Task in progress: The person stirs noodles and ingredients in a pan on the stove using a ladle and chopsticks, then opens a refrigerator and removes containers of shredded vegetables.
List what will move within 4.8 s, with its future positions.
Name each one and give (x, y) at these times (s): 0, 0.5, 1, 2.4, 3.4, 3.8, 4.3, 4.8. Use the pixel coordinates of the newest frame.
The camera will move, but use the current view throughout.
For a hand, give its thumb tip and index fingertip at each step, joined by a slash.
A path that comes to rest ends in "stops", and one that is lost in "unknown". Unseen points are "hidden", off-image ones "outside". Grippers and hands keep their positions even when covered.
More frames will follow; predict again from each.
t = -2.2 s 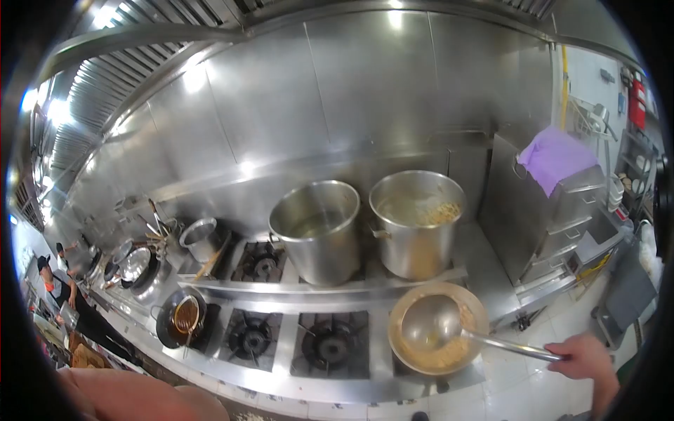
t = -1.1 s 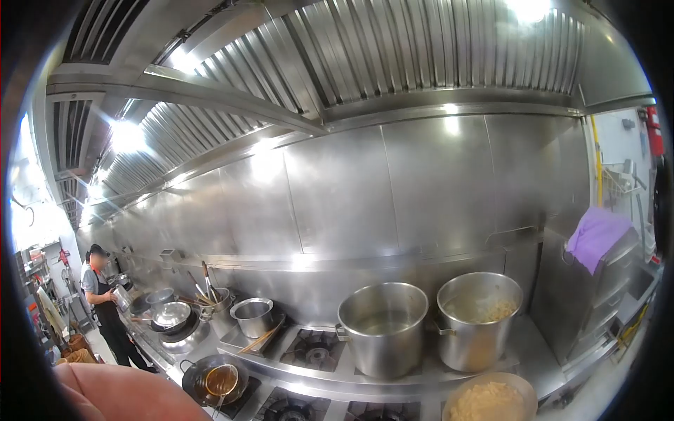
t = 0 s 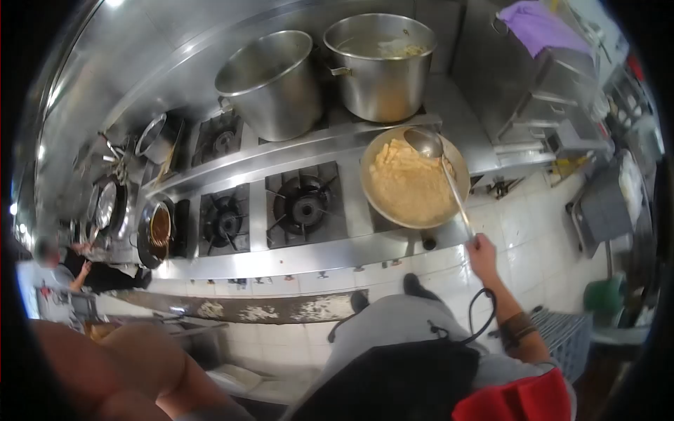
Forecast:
long steel ladle: (443, 166) (433, 162) (445, 160) (324, 207) hidden hidden hidden hidden
left hand: (124, 240)/(97, 219) (423, 218)/(420, 203) (438, 250)/(429, 236) (366, 386)/(366, 386) (447, 419)/(451, 415) outside outside outside
right hand: (468, 246)/(473, 246) (475, 203)/(470, 183) (483, 210)/(480, 194) (318, 270)/(307, 257) (347, 358)/(345, 353) outside/(355, 420) outside outside

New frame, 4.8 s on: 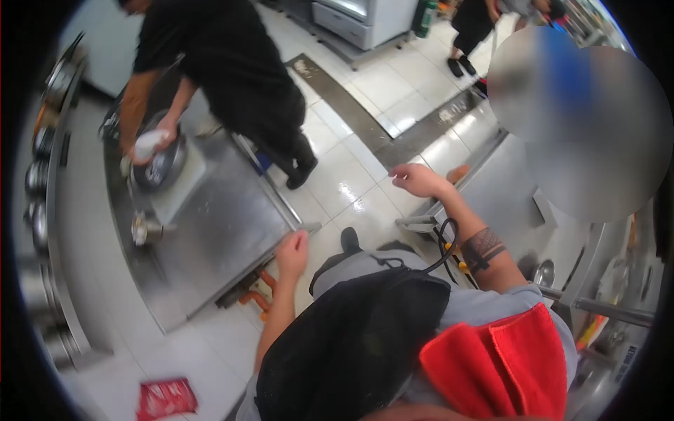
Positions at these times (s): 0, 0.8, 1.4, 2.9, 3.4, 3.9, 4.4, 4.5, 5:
glass refrigerator door: (343, 6) (343, 6) (343, 6) outside outside outside stops
left hand: (304, 236)/(302, 234) (340, 91)/(340, 94) (340, 17)/(339, 21) outside outside outside outside outside unknown
right hand: (395, 180)/(392, 174) (373, 69)/(369, 71) (398, 54)/(397, 56) outside outside (274, 5)/(282, 7) (291, 25)/(293, 30) (299, 22)/(301, 27) (316, 10)/(315, 14)

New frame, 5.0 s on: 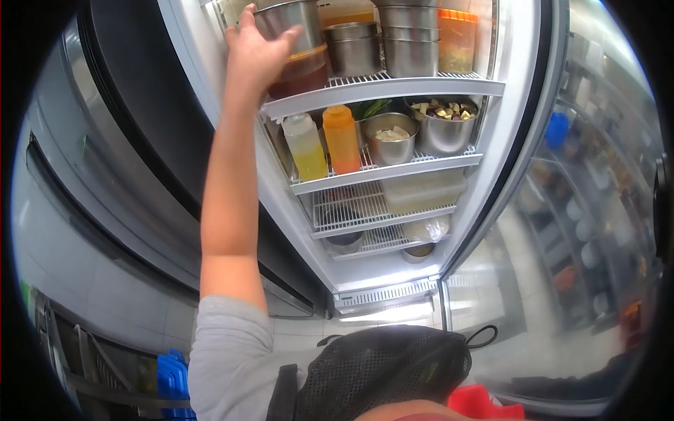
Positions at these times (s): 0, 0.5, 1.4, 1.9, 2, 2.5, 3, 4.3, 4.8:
steel container of shredded cabbage: (289, 27) (291, 19) (289, 229) (307, 244) (311, 246) (339, 257) (339, 265) stops
shallow steel bowl with orange slice: outside outside outside outside outside outside outside (244, 57) (244, 57)
round steel container: (408, 16) (408, 16) (408, 16) (408, 16) (408, 16) (408, 16) (408, 16) (399, 1) (376, 7)
stacked round steel containers: (353, 49) (353, 49) (341, 51) (336, 53) (329, 54) (339, 54) stops
left hand: (290, 26)/(241, 0) (278, 6)/(247, 4) (251, 271)/(231, 249) (270, 275)/(255, 253) (274, 275)/(260, 253) (308, 290)/(295, 269) (313, 298)/(299, 279) (312, 302)/(300, 284) (312, 302)/(300, 284)
right hand: (436, 343)/(436, 345) (431, 327)/(432, 333) (344, 43)/(348, 25) (351, 44)/(352, 25) (345, 41)/(347, 23) outside outside outside outside

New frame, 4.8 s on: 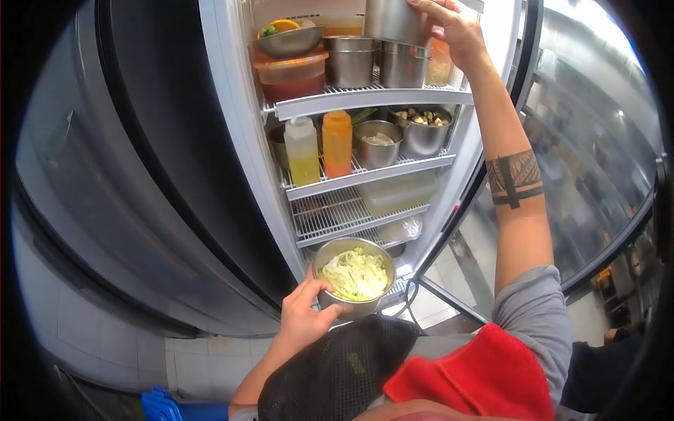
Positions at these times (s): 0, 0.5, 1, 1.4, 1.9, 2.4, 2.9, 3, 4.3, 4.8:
steel container of shredded cabbage: (354, 275) (358, 279) (361, 273) (369, 232) (348, 159) (336, 124) (340, 68) (345, 68) (404, 254) (430, 269)
stacked steel containers of shredded carrots: (404, 66) (404, 66) (404, 66) (404, 66) (400, 64) (417, 43) (465, 66) (473, 75) (502, 267) (503, 289)
round steel container: (398, 21) (366, 64) (354, 65) (360, 62) stops
left hand: (346, 307)/(329, 290) (350, 310)/(334, 294) (353, 304)/(338, 287) (353, 264)/(337, 248) (316, 174)/(298, 159) (289, 115)/(272, 108) (312, 37)/(291, 44) (323, 38)/(299, 44) (374, 278)/(368, 259) (401, 274)/(406, 261)
right hand: (418, 0)/(423, 5) (377, 63)/(392, 58) (347, 60)/(375, 47) (376, 52)/(409, 26) (396, 67)/(421, 42) (422, 26)/(440, 19) (481, 49)/(490, 37) (486, 62)/(495, 49) (498, 300)/(516, 288) (491, 298)/(506, 299)

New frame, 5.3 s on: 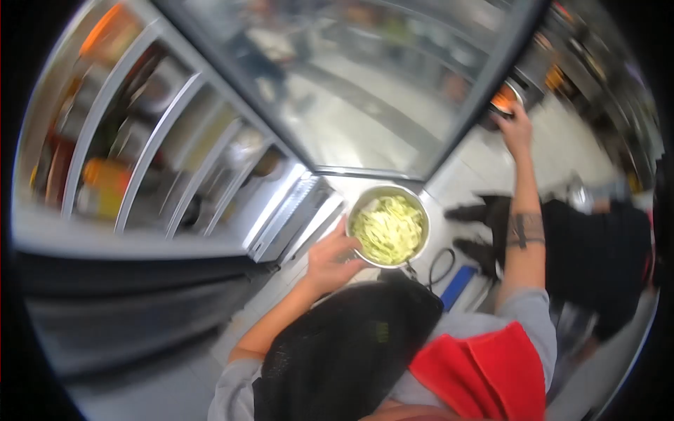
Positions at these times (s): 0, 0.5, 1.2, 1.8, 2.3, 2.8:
glass refrigerator door: (363, 74) (446, 10) (409, 52) (253, 59) (253, 59) hidden
steel container of shredded cabbage: (388, 226) (378, 221) (371, 224) (360, 233) (372, 224) (371, 226)
stacked steel containers of shredded carrots: (502, 102) (489, 88) (444, 132) (412, 118) (420, 106) (451, 251)
left hand: (367, 262)/(360, 245) (383, 261)/(369, 253) (380, 261)/(368, 256) (361, 275)/(352, 262) (370, 261)/(356, 255) (339, 248)/(337, 236)
right hand: (495, 117)/(506, 110) (503, 105)/(502, 89) (460, 147)/(463, 133) (426, 132)/(431, 118) (432, 120)/(440, 104) (447, 280)/(463, 269)

